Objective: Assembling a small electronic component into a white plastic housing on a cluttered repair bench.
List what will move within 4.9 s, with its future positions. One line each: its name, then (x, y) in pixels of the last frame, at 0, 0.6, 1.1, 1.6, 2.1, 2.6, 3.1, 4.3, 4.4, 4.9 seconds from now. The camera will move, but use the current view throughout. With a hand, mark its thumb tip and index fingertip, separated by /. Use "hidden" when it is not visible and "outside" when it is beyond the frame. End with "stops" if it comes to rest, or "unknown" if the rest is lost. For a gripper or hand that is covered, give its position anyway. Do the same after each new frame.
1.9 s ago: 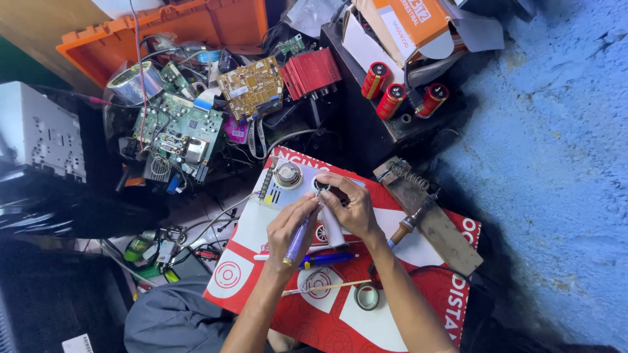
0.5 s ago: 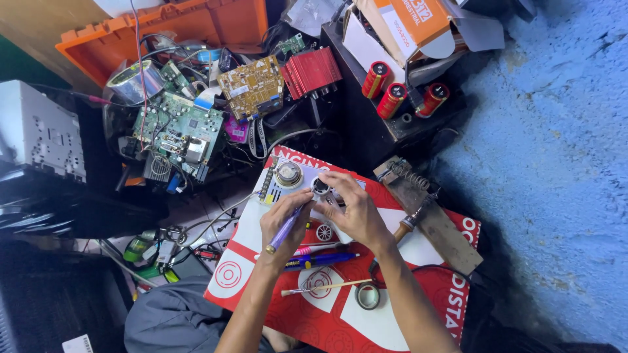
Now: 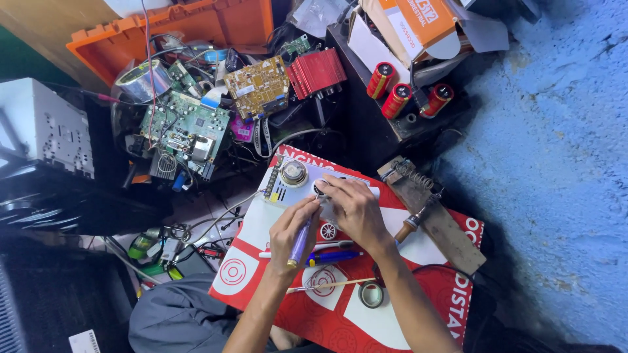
purple tester screwdriver: (302, 238) (304, 237) (307, 238) (298, 235) (291, 230) (281, 219) (300, 205) (318, 192) (316, 187) (314, 177)
left hand: (321, 210)/(323, 204) (319, 210)/(325, 202) (318, 213)/(327, 204) (316, 210)/(325, 203) (314, 208)/(321, 206) (312, 201)/(312, 196) (306, 198)/(308, 189) (321, 191)/(324, 182) (321, 189)/(322, 182) (328, 190)/(323, 184)
right hand: (330, 197)/(315, 186) (322, 193)/(316, 183) (323, 191)/(317, 184) (323, 190)/(317, 184) (323, 190)/(318, 185) (323, 190)/(317, 184) (323, 192)/(315, 182) (325, 199)/(326, 187) (325, 200)/(329, 184) (322, 197)/(322, 176)

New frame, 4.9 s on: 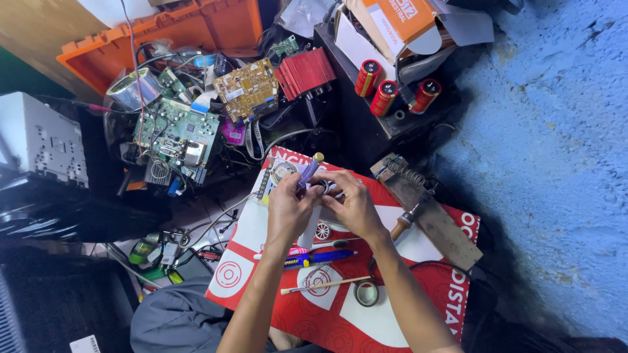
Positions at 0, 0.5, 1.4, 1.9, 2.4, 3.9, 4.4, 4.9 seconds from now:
white handheld mini fan housing: (314, 214) (313, 211) (333, 177) (359, 176) (353, 172) (355, 169) (358, 170) (362, 175)
purple tester screwdriver: (307, 175) (280, 172) (297, 129) (338, 123) (336, 118) (337, 124) stops
small black round cap: hidden (309, 187) (323, 166) (357, 162) (354, 157) (360, 162) stops
left hand: (321, 187)/(316, 181) (307, 183)/(305, 184) (323, 157)/(322, 157) (354, 152)/(356, 154) (349, 148)/(351, 149) (356, 153)/(359, 152) stops
right hand: (315, 194)/(314, 173) (316, 202)/(314, 177) (340, 193)/(343, 155) (372, 185)/(376, 143) (364, 176)/(371, 140) (369, 179)/(371, 142) (372, 179)/(374, 142) (370, 188)/(374, 152)

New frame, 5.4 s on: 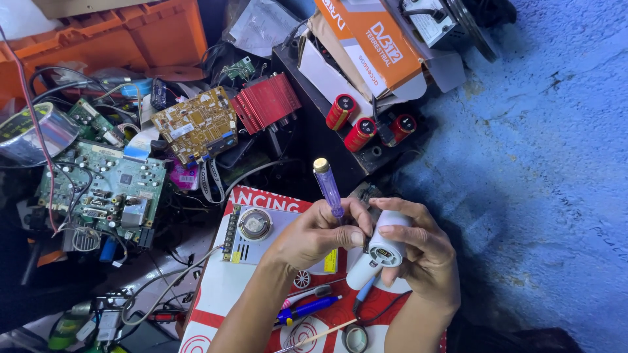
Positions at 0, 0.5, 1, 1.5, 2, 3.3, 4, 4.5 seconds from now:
white handheld mini fan housing: (375, 260) (360, 261) (340, 269) (343, 261) (351, 259) (343, 254) (334, 250) (326, 247)
purple tester screwdriver: (331, 195) (299, 210) (285, 264) (276, 268) (290, 282) stops
long thin screwdriver with red handle: (312, 287) (312, 287) (312, 287) (312, 287) (312, 287) (297, 309) (283, 337) outside
small black round cap: (366, 242) (335, 241) hidden hidden hidden (274, 293) stops
left hand: (365, 238)/(368, 234) (334, 239)/(333, 238) (282, 279)/(283, 271) (284, 279)/(278, 274) (282, 286)/(280, 278) (260, 308)/(260, 307) (232, 342)/(232, 341) outside
right hand: (386, 278)/(383, 234) (366, 275)/(360, 230) (329, 273)/(318, 234) (330, 256)/(318, 227) (341, 254)/(329, 225) (349, 253)/(337, 219) (340, 257)/(335, 223) (329, 255)/(319, 219)

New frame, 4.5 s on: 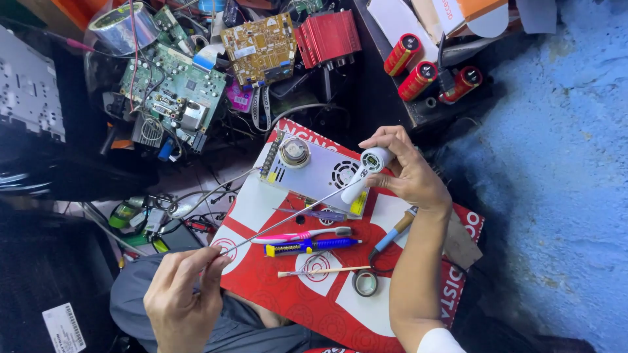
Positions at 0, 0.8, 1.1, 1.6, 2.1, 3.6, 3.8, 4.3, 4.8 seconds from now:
white handheld mini fan housing: (363, 175) (363, 165) (367, 162) (372, 162) (370, 160) (358, 170) (360, 169) (363, 174) (356, 175)
long thin screwdriver with red handle: (285, 221) (284, 196) (301, 192) (318, 184) (312, 179) (248, 166) (250, 164) (244, 179) (242, 183)
left hand: (223, 258)/(216, 251) (235, 237)/(227, 227) (259, 236)/(248, 226) (270, 230)/(260, 218) (267, 225)/(256, 213) (222, 173)/(217, 171) (223, 170)/(218, 170) (221, 192)/(226, 188) (210, 192)/(220, 190)
right hand: (364, 182)/(362, 147) (358, 160)/(365, 134) (358, 147)/(374, 128) (360, 141)/(382, 130) (358, 140)/(377, 129) (363, 146)/(378, 146) (365, 146)/(382, 146) (366, 149)/(380, 149) (366, 146)/(371, 153)

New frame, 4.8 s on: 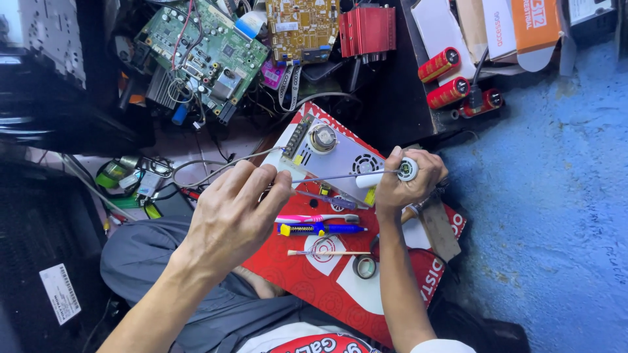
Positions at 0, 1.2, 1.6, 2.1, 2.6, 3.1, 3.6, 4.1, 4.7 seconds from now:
long thin screwdriver with red handle: (327, 177) (328, 179) (327, 173) (327, 175) (324, 174) (323, 172) (322, 169) (321, 168) (320, 162)
left hand: (274, 177)/(284, 177) (302, 182)/(271, 194) (298, 174)/(275, 178) (298, 178)/(271, 183) (290, 175)/(268, 178) (286, 174)/(267, 177) (280, 172)/(262, 165) (290, 181)/(263, 160) (280, 161)/(264, 157)

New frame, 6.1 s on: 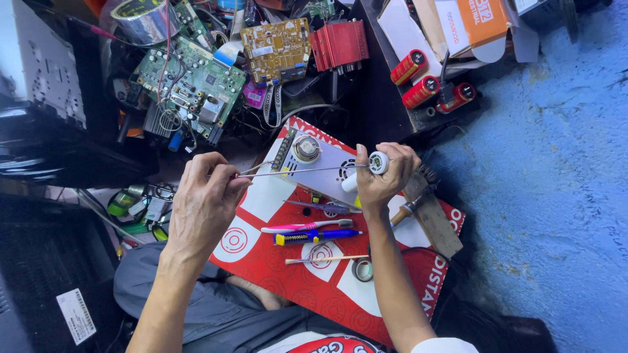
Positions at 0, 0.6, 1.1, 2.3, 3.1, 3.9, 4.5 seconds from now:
long thin screwdriver with red handle: (289, 172) (278, 171) (266, 175) (250, 173) (263, 202) (310, 200) (327, 202)
left hand: (250, 177)/(233, 176) (234, 181)/(220, 181) (221, 190)/(208, 192) (211, 193)/(195, 197) (229, 203)/(218, 201) (296, 199)/(287, 187) (310, 189)/(306, 190)
right hand: (360, 144)/(377, 148) (368, 143)/(378, 145) (344, 163)/(345, 147) (315, 172)/(310, 149) (317, 169)/(309, 148) (318, 166)/(311, 146) (358, 152)/(356, 143)

